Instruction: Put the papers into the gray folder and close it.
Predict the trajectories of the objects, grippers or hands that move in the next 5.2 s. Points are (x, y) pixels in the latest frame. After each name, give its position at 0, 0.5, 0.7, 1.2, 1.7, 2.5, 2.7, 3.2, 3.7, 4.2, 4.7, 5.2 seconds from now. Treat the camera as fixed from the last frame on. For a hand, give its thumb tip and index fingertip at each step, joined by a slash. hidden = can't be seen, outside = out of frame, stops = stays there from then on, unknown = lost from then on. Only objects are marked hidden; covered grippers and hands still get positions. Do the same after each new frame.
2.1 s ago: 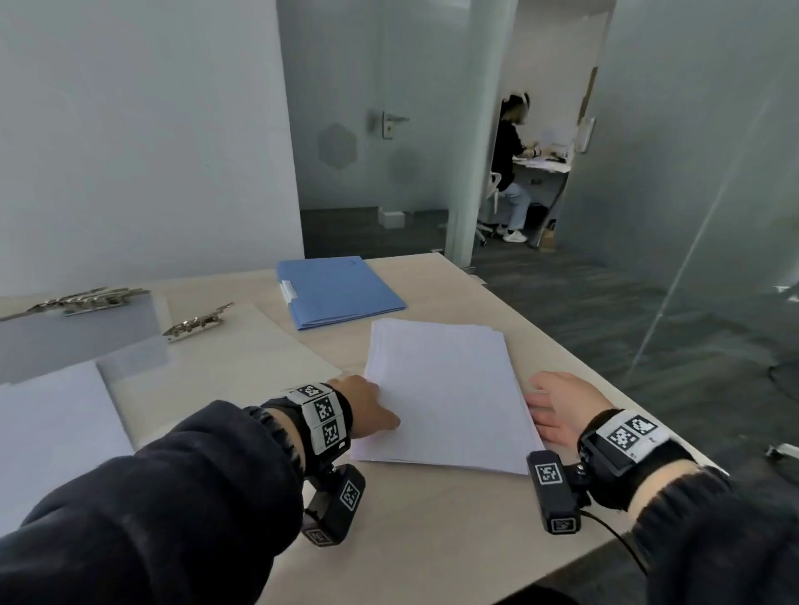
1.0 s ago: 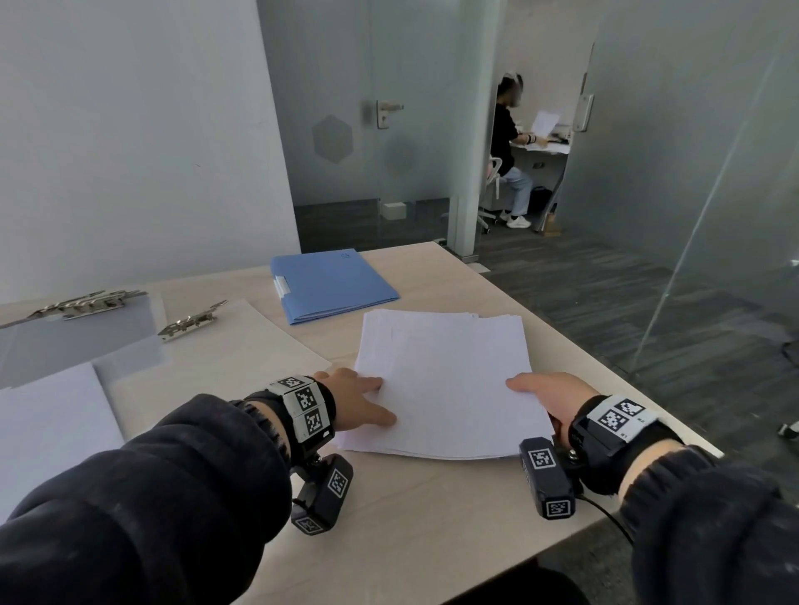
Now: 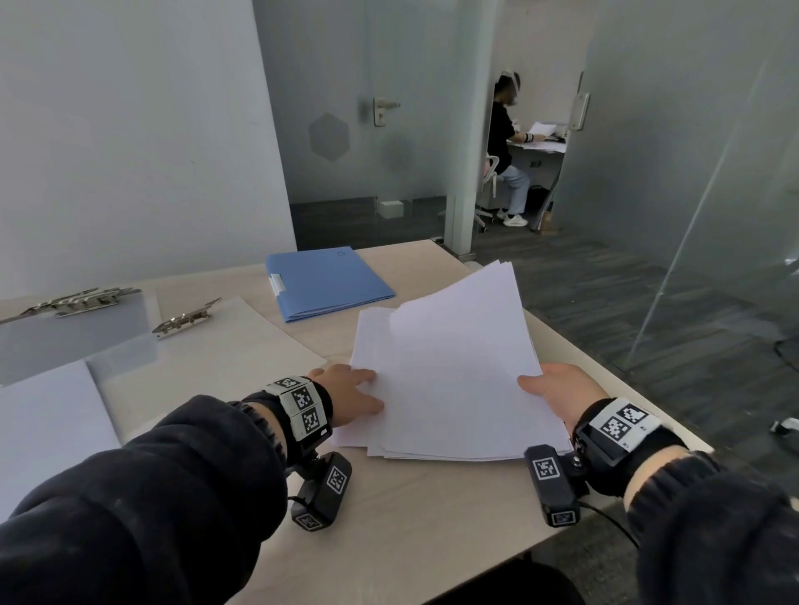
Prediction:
sheaf of white paper: (454, 372) (446, 364) (471, 354) (458, 265) (461, 293) (460, 299) (461, 300) (408, 295) (238, 300) (143, 339) (140, 342) (142, 346)
translucent clip folder with red label: (112, 397) (112, 397) (112, 397) (112, 397) (112, 397) (112, 397) (112, 397) (99, 389) (100, 456) (45, 478) stops
left hand: (383, 402)/(373, 371) (364, 361)/(362, 366) (360, 371)/(351, 379) (376, 282)/(384, 280) (390, 302)/(396, 284) (399, 303)/(396, 272) (404, 334)/(406, 311) (268, 361)/(272, 365) (122, 457)/(140, 453) (54, 368)/(66, 340) (53, 354)/(62, 327) (45, 367)/(60, 341)
right hand: (514, 383)/(512, 384) (514, 376)/(507, 374) (523, 372)/(515, 371) (515, 318)/(510, 316) (504, 324)/(492, 306) (507, 323)/(492, 305) (495, 329)/(493, 318) (440, 308)/(437, 307) (274, 322)/(267, 328) (159, 338)/(183, 329) (175, 179)/(219, 236) (172, 204)/(188, 242)

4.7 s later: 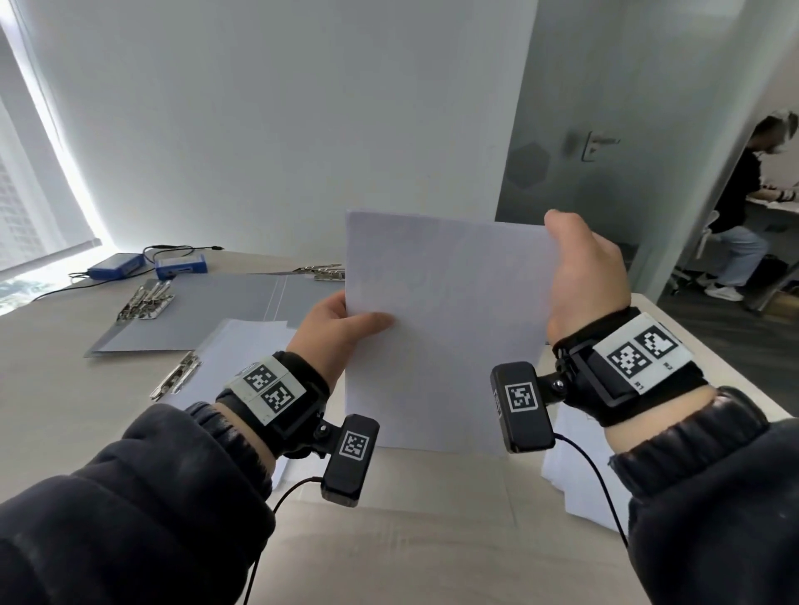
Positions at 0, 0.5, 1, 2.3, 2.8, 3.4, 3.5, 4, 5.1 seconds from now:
sheaf of white paper: (447, 332) (446, 335) (435, 351) (410, 425) (408, 425) (408, 430) (407, 430) (408, 431) (411, 420)
left hand: (391, 322)/(391, 301) (382, 330)/(388, 312) (376, 341)/(383, 335) (354, 380)/(352, 383) (371, 385)/(363, 353) (376, 404)/(372, 370) (377, 403)/(372, 369) (377, 402)/(374, 368) (388, 470)/(387, 425)
right hand: (551, 208)/(541, 260) (536, 229)/(511, 259) (495, 333)/(487, 335) (480, 402)/(476, 380) (475, 358)/(471, 362) (420, 326)/(423, 295) (409, 332)/(401, 302) (405, 350)/(387, 334) (467, 389)/(466, 383)

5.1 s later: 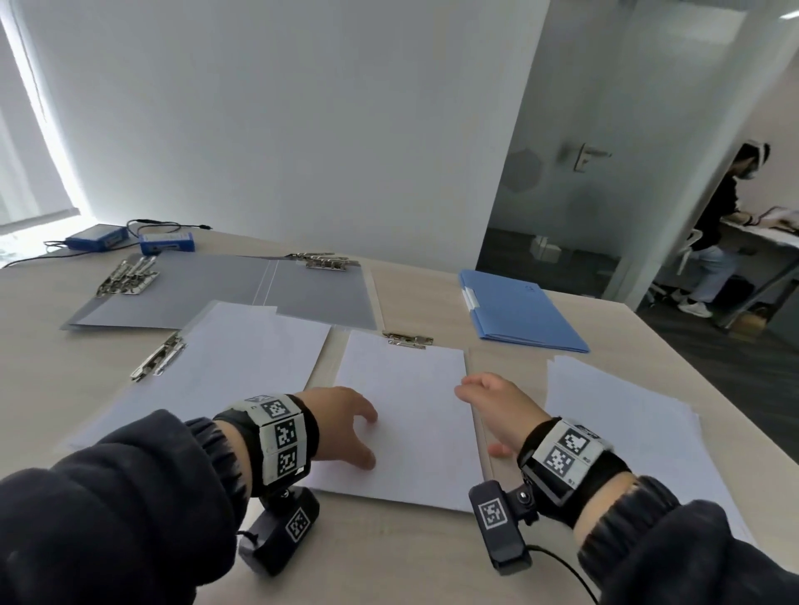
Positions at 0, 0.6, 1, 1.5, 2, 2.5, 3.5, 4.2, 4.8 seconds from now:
sheaf of white paper: (402, 412) (404, 403) (479, 341) (523, 356) (545, 339) (538, 311) hidden hidden hidden
translucent clip folder with red label: (315, 393) (313, 385) (395, 326) (447, 329) (563, 331) (560, 307) (593, 320) stops
sheaf of white paper: hidden hidden hidden hidden hidden hidden (629, 458) (629, 458) (650, 478)
left hand: (377, 460)/(377, 416) (377, 436)/(372, 408) (391, 391)/(391, 415) (388, 332)/(390, 331) (476, 350)/(475, 339) (497, 335)/(494, 327) (547, 398)/(531, 381) (595, 450)/(573, 417) (582, 456)/(585, 433)
right hand: (460, 384)/(458, 379) (461, 434)/(449, 401) (525, 394)/(525, 347) (570, 397)/(566, 362) (595, 375)/(595, 337) (644, 372)/(630, 369) (655, 397)/(644, 394) (725, 470)/(711, 466) (721, 491)/(718, 504)

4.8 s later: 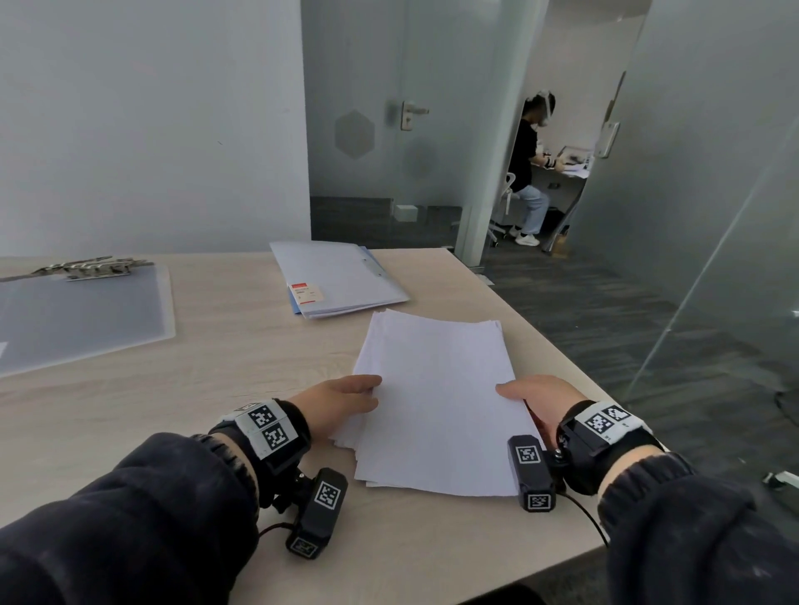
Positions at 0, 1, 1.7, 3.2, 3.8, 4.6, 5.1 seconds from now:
sheaf of white paper: (439, 402) (430, 385) (449, 388) (456, 316) (290, 286) (131, 321) outside
left hand: (375, 404)/(382, 380) (359, 359)/(364, 366) (363, 364)/(364, 378) (382, 335)/(390, 329) (135, 344)/(117, 340) outside outside
right hand: (494, 392)/(497, 403) (493, 384)/(486, 380) (506, 384)/(503, 383) (481, 340)/(480, 331) (360, 333)/(349, 329) (238, 353)/(231, 352) (136, 432)/(126, 436)

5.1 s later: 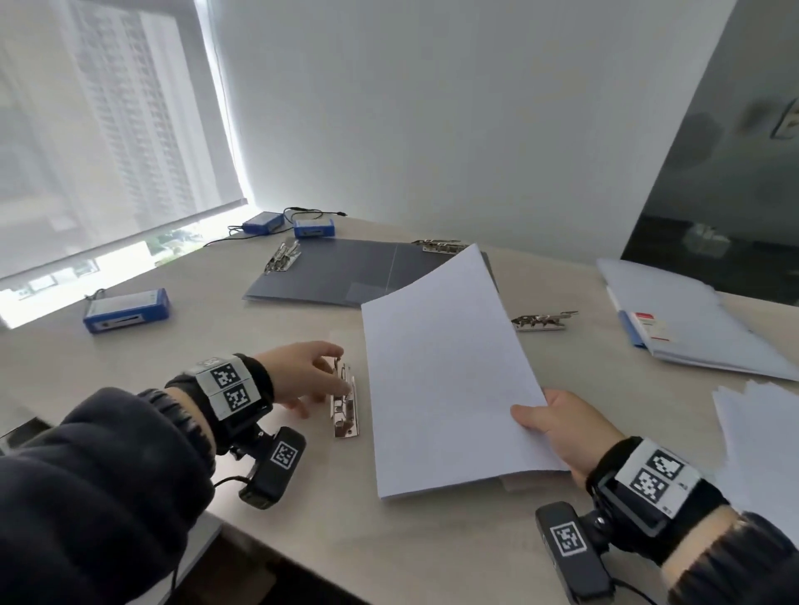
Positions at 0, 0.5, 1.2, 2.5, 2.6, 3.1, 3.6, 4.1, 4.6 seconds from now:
sheaf of white paper: (449, 380) (434, 417) (435, 424) (433, 425) (432, 426) (562, 391) stops
left hand: (346, 389)/(344, 354) (331, 379)/(337, 359) (331, 370)/(341, 357) (347, 425)/(342, 376) (348, 428)/(342, 376) (357, 418)/(361, 354) (735, 476)/(744, 457) outside/(761, 458) outside
right hand: (513, 409)/(504, 408) (488, 430)/(482, 416) (510, 434)/(497, 402) (514, 435)/(494, 404) (515, 436)/(493, 404) (517, 424)/(501, 412) outside outside outside

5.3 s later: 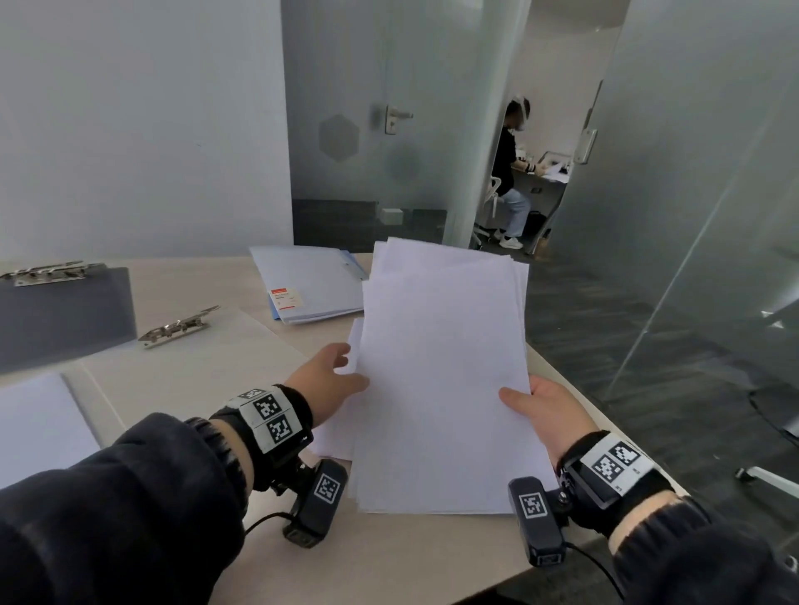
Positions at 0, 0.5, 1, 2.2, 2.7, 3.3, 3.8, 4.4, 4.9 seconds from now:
clear clip folder: (119, 399) (119, 399) (119, 399) (116, 384) (13, 502) outside stops
sheaf of white paper: (443, 380) (463, 274) (452, 323) (468, 328) (302, 342) (116, 507) (132, 507) (134, 491) (138, 491)
left hand: (366, 378)/(350, 347) (375, 291)/(382, 277) (384, 338)/(380, 313) (281, 363)/(284, 363) (127, 459)/(184, 461) (1, 484)/(7, 486) (18, 495)/(15, 492) (6, 472)/(8, 461) (12, 464)/(10, 460)
right hand: (496, 394)/(490, 390) (509, 322)/(505, 310) (508, 340)/(497, 320) (495, 338)/(496, 344) (341, 345)/(339, 354) (220, 425)/(217, 433) (240, 421)/(238, 424) (229, 407)/(229, 379) (229, 400)/(239, 378)

